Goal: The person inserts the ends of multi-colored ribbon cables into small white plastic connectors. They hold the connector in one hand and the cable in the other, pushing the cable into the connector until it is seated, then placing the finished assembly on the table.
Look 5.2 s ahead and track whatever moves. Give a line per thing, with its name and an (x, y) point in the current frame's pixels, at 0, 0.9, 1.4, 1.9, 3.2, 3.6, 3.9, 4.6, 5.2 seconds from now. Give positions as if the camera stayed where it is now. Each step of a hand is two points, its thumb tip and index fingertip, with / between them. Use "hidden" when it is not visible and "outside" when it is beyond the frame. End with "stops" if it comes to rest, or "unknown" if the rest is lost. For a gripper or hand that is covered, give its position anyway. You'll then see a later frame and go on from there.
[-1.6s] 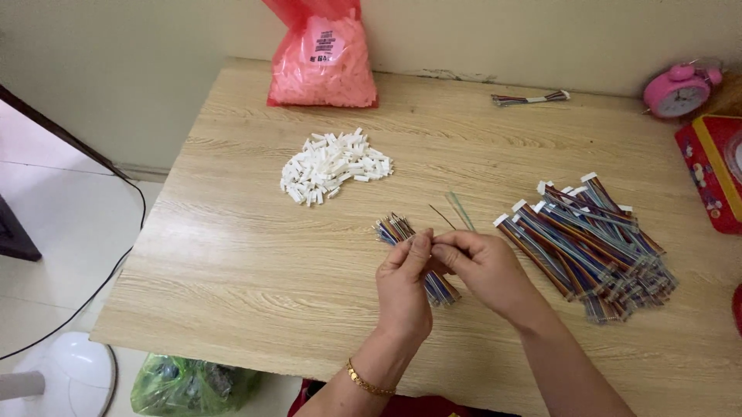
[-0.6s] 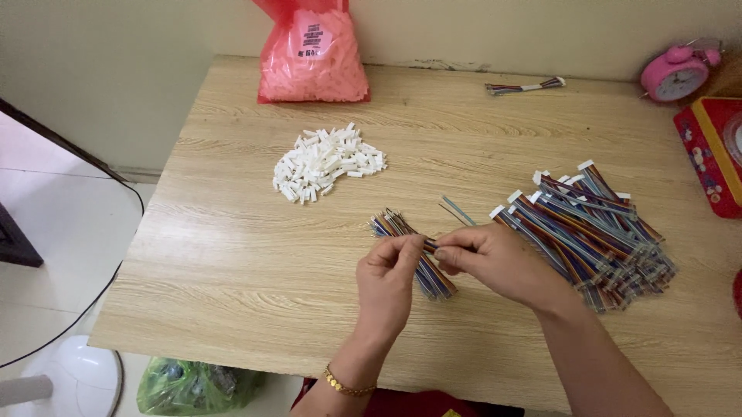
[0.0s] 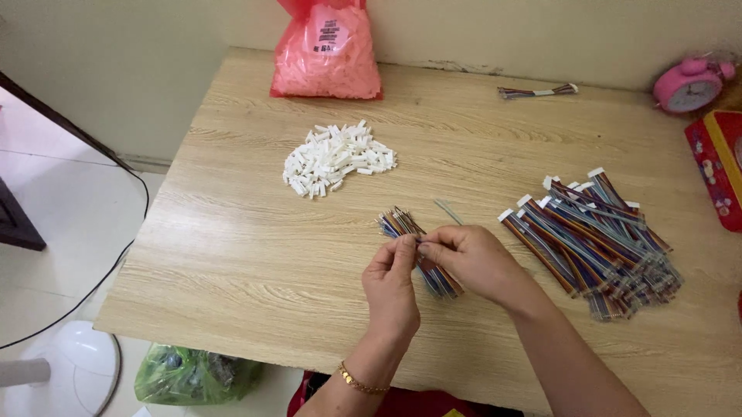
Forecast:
multi-colored ribbon cable: (452, 235) (454, 235) (482, 216) (493, 213) (491, 254) stops
left hand: (406, 240)/(416, 240) (411, 255)/(423, 225) (367, 180)/(370, 171) (376, 171)/(372, 168) (411, 241)/(425, 244) (412, 244)/(427, 245) stops
right hand: (423, 247)/(419, 252) (432, 244)/(428, 254) (461, 231)/(457, 240) (471, 222)/(469, 233) (442, 268)/(448, 277) (439, 270)/(446, 271) (436, 265)/(450, 273) (439, 269)/(448, 270) (436, 265)/(451, 276)

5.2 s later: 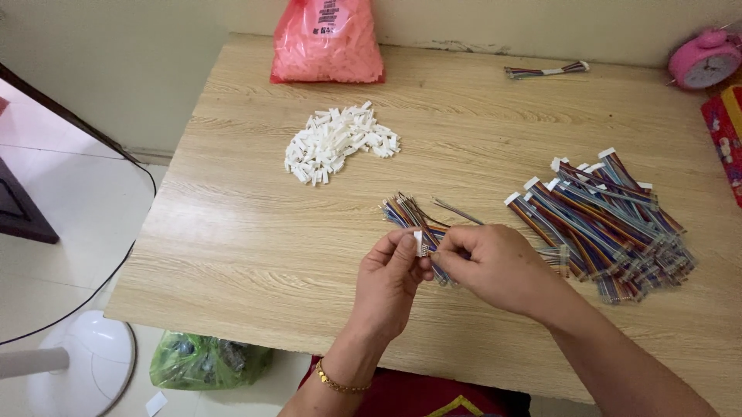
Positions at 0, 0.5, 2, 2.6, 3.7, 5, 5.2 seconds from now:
left hand: (406, 238)/(418, 235) (405, 234)/(419, 230) (422, 244)/(422, 225) (419, 242)/(422, 227) (414, 241)/(421, 223) (419, 244)/(430, 229) (420, 247)/(427, 228)
right hand: (432, 256)/(448, 268) (437, 254)/(445, 265) (435, 253)/(446, 252) (435, 251)/(440, 247) (438, 242)/(447, 244) (446, 252)/(454, 253) (446, 250)/(454, 252)

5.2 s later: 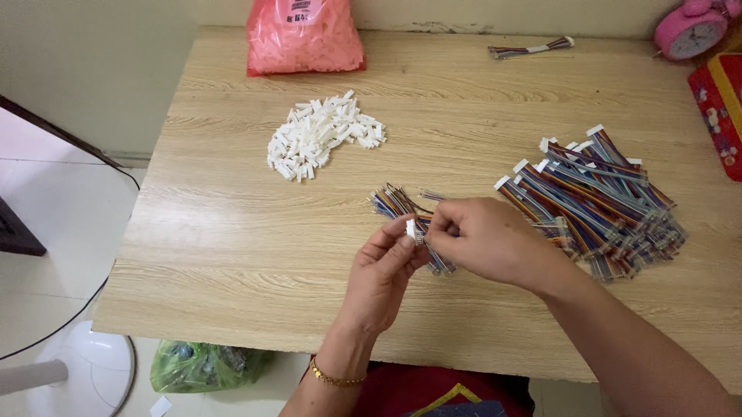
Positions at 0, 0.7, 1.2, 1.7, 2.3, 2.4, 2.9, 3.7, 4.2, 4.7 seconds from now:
multi-colored ribbon cable: (490, 231) (495, 228) (492, 229) (492, 230) (497, 229) (496, 230) (493, 230) (501, 227) (498, 228) (504, 224)

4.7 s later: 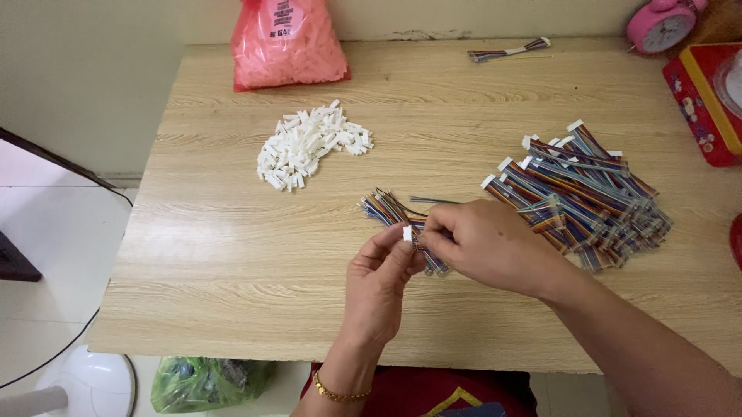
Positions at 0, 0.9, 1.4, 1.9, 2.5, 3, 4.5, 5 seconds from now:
multi-colored ribbon cable: (487, 225) (486, 230) (481, 231) (478, 228) (481, 235) (470, 238) (479, 234) (482, 236)

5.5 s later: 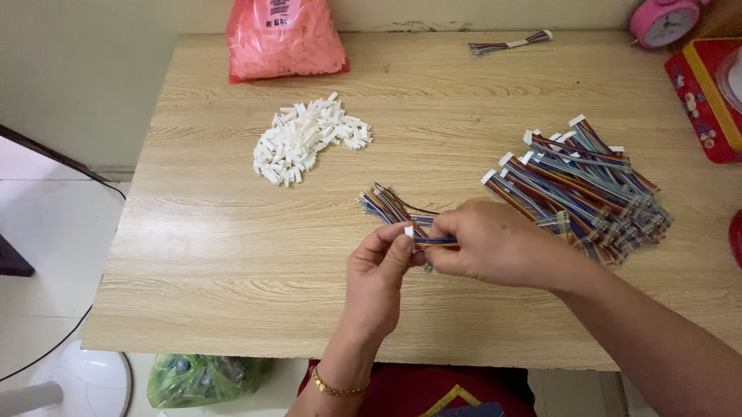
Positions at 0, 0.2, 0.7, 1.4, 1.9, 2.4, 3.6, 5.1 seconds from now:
multi-colored ribbon cable: (485, 234) (489, 234) (485, 228) (483, 228) (485, 229) (455, 205) (480, 211) (491, 210)
small white plastic connector: (409, 234) (411, 233) (407, 234) (405, 237) (412, 239) (380, 226) (397, 231) (404, 235)
left hand: (406, 238)/(414, 228) (409, 237)/(415, 228) (405, 240)/(413, 229) (397, 240)/(406, 232) (409, 246)/(415, 235) (373, 227)/(383, 221) (393, 237)/(399, 228) (403, 240)/(411, 233)
right hand: (425, 263)/(441, 252) (429, 258)/(443, 247) (425, 251)/(434, 258) (420, 245)/(432, 254) (423, 250)/(435, 249) (452, 239)/(448, 233) (414, 246)/(407, 249) (418, 239)/(417, 241)

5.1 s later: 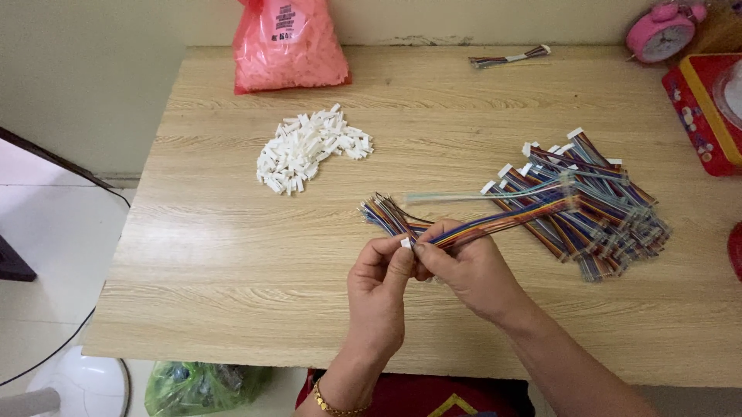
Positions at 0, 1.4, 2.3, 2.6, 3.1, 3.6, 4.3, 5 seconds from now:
multi-colored ribbon cable: (493, 221) (404, 237) (381, 243) (385, 243) (448, 235) (451, 238) (440, 259) (450, 250)
small white plastic connector: (406, 244) hidden (335, 260) (342, 253) hidden hidden hidden hidden
left hand: (405, 250)/(413, 242) (410, 247)/(400, 237) (412, 245)/(417, 243) (409, 240)/(415, 237) (377, 225)/(388, 225) (410, 234)/(418, 237) (385, 227)/(416, 238) (407, 239)/(415, 237)
right hand: (421, 249)/(419, 251) (447, 224)/(433, 229) (438, 246)/(434, 241) (444, 235)/(438, 236) (516, 211)/(506, 213) (423, 240)/(419, 230) (434, 244)/(437, 252) (430, 249)/(433, 247)

